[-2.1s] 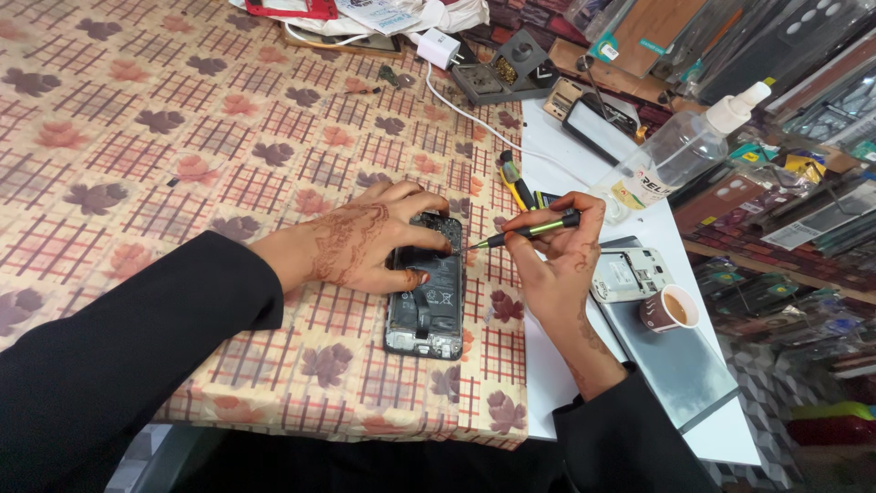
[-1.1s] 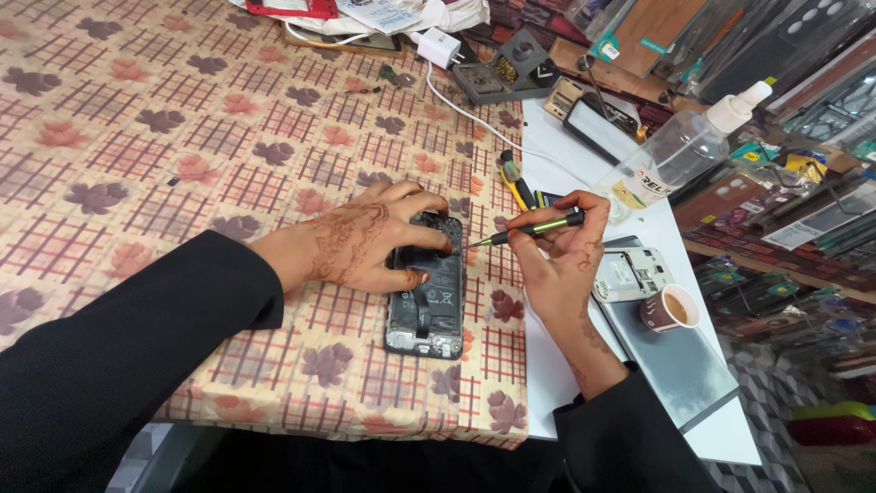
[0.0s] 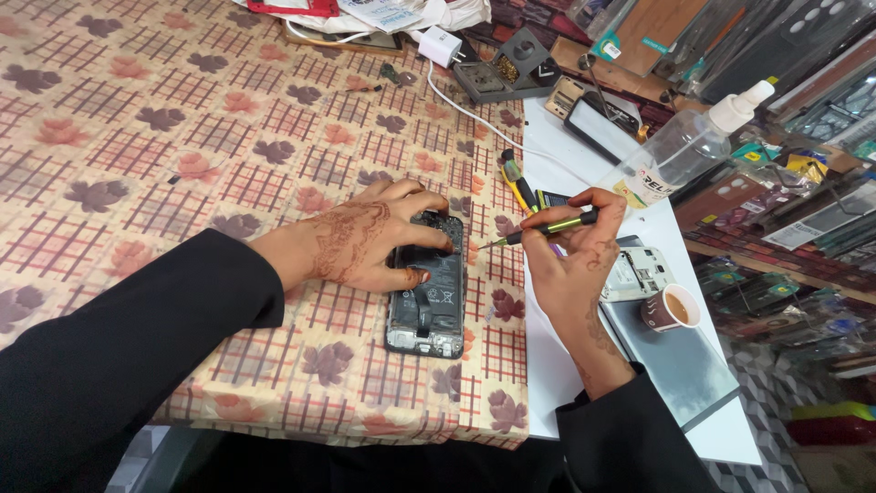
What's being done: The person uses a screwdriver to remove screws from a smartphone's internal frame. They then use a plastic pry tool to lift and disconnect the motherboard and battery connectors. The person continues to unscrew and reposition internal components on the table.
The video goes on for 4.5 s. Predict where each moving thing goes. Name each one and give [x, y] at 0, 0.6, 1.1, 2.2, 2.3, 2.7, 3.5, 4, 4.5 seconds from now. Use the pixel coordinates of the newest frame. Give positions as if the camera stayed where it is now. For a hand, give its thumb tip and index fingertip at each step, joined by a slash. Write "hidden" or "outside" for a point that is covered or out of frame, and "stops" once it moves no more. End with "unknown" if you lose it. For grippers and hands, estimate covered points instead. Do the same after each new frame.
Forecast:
green and black precision screwdriver: [539, 230] [559, 231] [559, 227] [537, 222] stops
left hand: [415, 284]/[442, 250] [414, 283]/[442, 250] [421, 323]/[454, 219] [433, 230]/[449, 188] [431, 232]/[448, 189] stops
right hand: [535, 226]/[575, 203] [550, 222]/[584, 199] [551, 219]/[593, 196] [539, 217]/[582, 196] stops

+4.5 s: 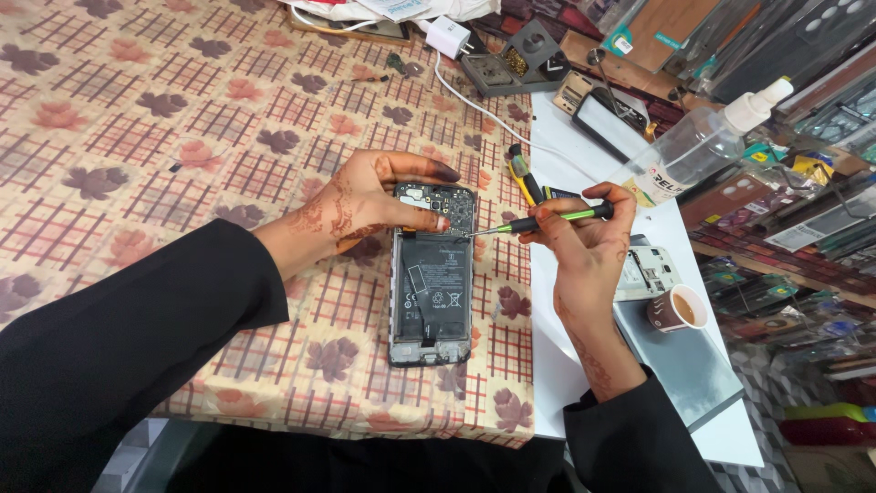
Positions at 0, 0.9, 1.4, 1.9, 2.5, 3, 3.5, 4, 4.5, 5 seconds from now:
green and black precision screwdriver: [545, 220] [519, 226] [502, 202] [492, 201] [489, 205] [497, 198] [496, 201] [491, 202] [500, 206] [496, 199]
opened black smartphone with exposed battery: [433, 275] [430, 285] [429, 288] [428, 288] [421, 287] [421, 290] [422, 290] [424, 281] stops
left hand: [436, 229]/[455, 180] [434, 239]/[451, 203] [437, 246]/[456, 213] [400, 326]/[438, 213] [392, 326]/[440, 231] [391, 325]/[438, 240] [401, 309]/[439, 218] [411, 298]/[434, 209] [404, 315]/[441, 219] [388, 329]/[444, 241]
right hand: [550, 211]/[592, 192] [510, 228]/[556, 191] [494, 215]/[508, 146] [479, 215]/[514, 147] [474, 217]/[526, 172] [480, 216]/[534, 156] [481, 212]/[537, 167] [480, 209]/[515, 176] [484, 217]/[535, 181] [493, 209]/[537, 167]

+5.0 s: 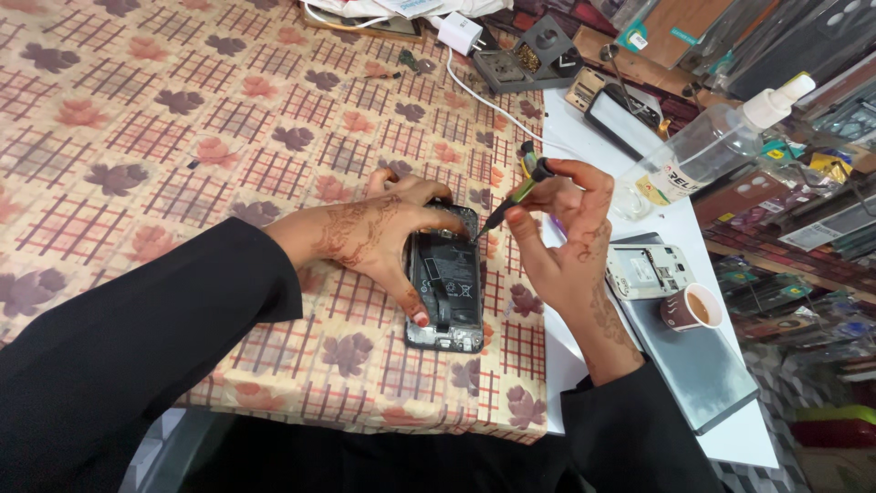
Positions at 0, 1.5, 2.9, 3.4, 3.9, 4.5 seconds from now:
left hand: [405, 327]/[459, 240] [445, 261]/[457, 173] [375, 198]/[378, 187] [376, 200]/[388, 185] [374, 198]/[393, 179] [392, 215]/[390, 194]
right hand: [511, 208]/[555, 166] [500, 215]/[555, 159] [506, 204]/[541, 168] [512, 202]/[533, 196] [509, 205]/[556, 179] [515, 195]/[576, 171]

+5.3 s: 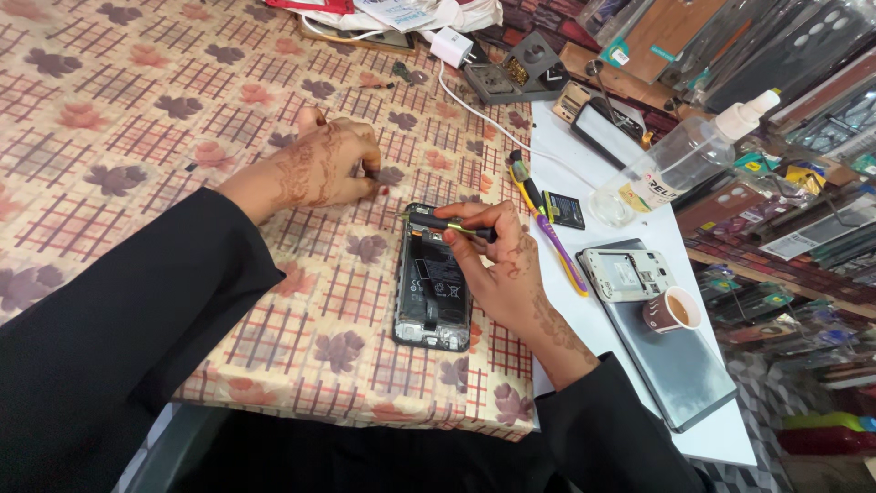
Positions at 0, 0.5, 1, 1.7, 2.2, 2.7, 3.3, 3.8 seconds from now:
green and black precision screwdriver: [446, 226] [443, 226] [479, 214] [482, 217] [480, 217] [478, 218] [448, 199] [430, 194]
right hand: [453, 234]/[470, 226] [448, 233]/[464, 225] [487, 213]/[513, 188] [493, 211]/[512, 194] [493, 211]/[512, 194] [491, 213]/[509, 193] [439, 203]/[472, 154] [420, 210]/[442, 153]

